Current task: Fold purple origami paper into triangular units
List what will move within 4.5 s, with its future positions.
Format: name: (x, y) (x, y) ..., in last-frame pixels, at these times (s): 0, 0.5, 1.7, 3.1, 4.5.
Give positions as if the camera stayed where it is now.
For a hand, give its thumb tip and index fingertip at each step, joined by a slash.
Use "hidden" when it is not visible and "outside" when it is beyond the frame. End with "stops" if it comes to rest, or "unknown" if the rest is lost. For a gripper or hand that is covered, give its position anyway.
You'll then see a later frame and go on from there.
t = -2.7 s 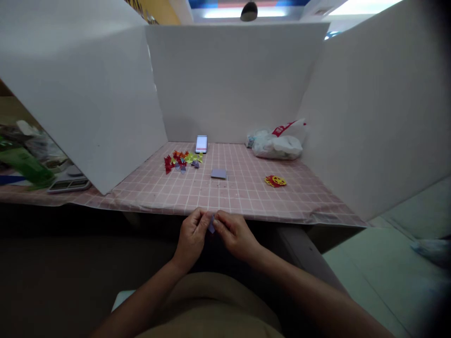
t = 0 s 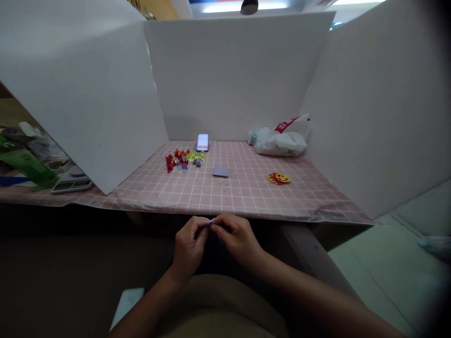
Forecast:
small folded purple origami paper: (210, 223) (209, 223) (212, 221) (211, 225) (212, 242)
right hand: (212, 226)/(210, 230) (214, 227)/(210, 231) (220, 222)/(217, 220) (213, 231)/(221, 234) (209, 231)/(213, 235)

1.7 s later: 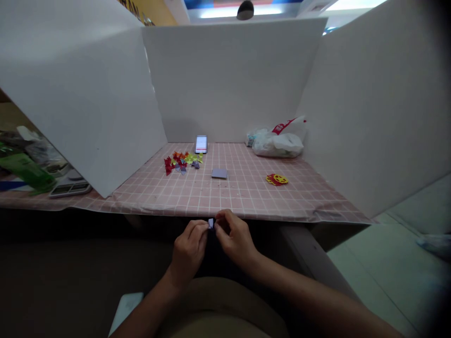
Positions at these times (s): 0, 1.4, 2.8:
small folded purple origami paper: (211, 223) (210, 227) (210, 244)
right hand: (218, 224)/(215, 222) (211, 233)/(219, 236) (207, 234)/(212, 237)

